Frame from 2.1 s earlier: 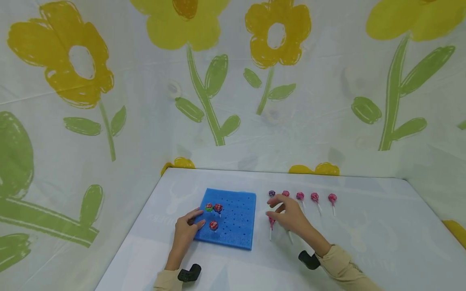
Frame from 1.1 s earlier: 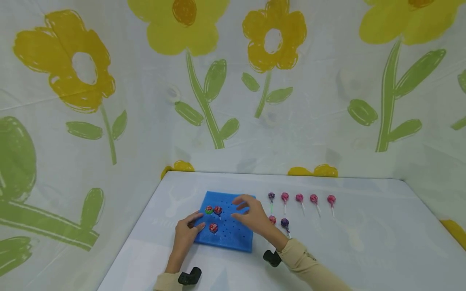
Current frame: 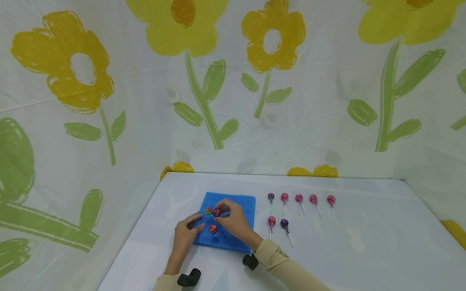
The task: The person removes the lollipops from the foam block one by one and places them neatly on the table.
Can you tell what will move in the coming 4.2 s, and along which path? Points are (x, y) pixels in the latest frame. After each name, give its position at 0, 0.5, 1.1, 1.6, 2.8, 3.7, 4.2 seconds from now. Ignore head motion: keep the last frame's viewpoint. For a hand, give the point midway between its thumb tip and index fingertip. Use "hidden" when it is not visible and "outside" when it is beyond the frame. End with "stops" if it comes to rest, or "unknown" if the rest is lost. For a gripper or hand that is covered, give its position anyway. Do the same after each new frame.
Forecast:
purple lollipop with red top: (217, 212) (218, 208) (231, 204) (246, 200) (281, 201) (294, 210) (301, 218)
right hand: (213, 214) (214, 210) (227, 206) (242, 203) (278, 201) (291, 210) (298, 218)

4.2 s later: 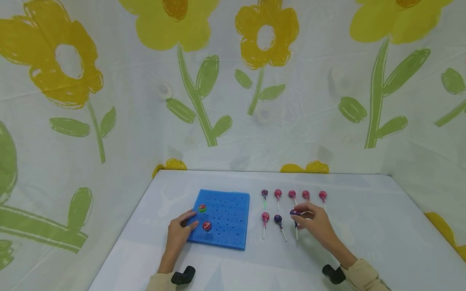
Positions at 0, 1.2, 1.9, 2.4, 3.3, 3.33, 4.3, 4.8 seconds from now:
right hand: (291, 214) (296, 220) (298, 215) (288, 206) (249, 201) (248, 202) (216, 204) (204, 208)

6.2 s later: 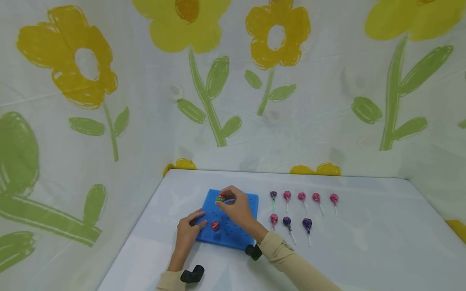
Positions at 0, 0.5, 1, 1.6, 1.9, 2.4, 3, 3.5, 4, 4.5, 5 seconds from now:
green lollipop with red top: (221, 199) (236, 196) (251, 195) (269, 193) (277, 197) (291, 198) (307, 201) (317, 206) (325, 213) (326, 219) (325, 223)
right hand: (216, 199) (232, 196) (247, 195) (266, 194) (274, 196) (288, 197) (305, 200) (315, 205) (322, 211) (321, 218) (322, 221)

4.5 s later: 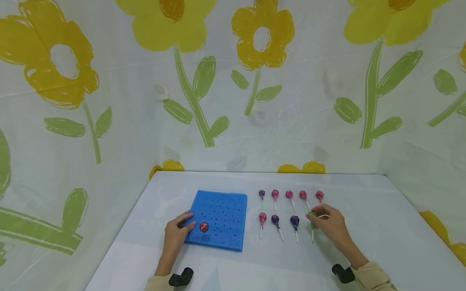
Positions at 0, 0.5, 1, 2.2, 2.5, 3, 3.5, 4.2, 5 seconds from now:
right hand: (308, 214) (308, 218) (308, 220) (291, 209) (281, 208) (255, 213) (236, 222) (214, 228) (201, 229)

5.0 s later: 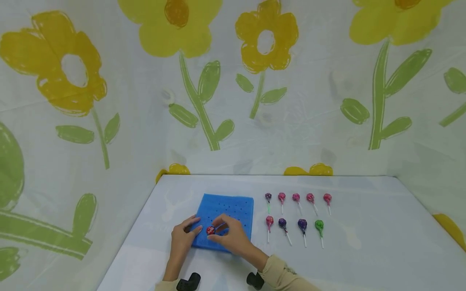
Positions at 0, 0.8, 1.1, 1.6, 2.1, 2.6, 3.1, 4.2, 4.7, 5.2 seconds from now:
red lollipop: (211, 230) (211, 227) (214, 223) (223, 219) (236, 217) (246, 217) (260, 216) (285, 213) (300, 212) (321, 213)
right hand: (208, 233) (207, 229) (209, 225) (219, 221) (231, 219) (242, 219) (256, 217) (282, 213) (298, 212) (319, 213)

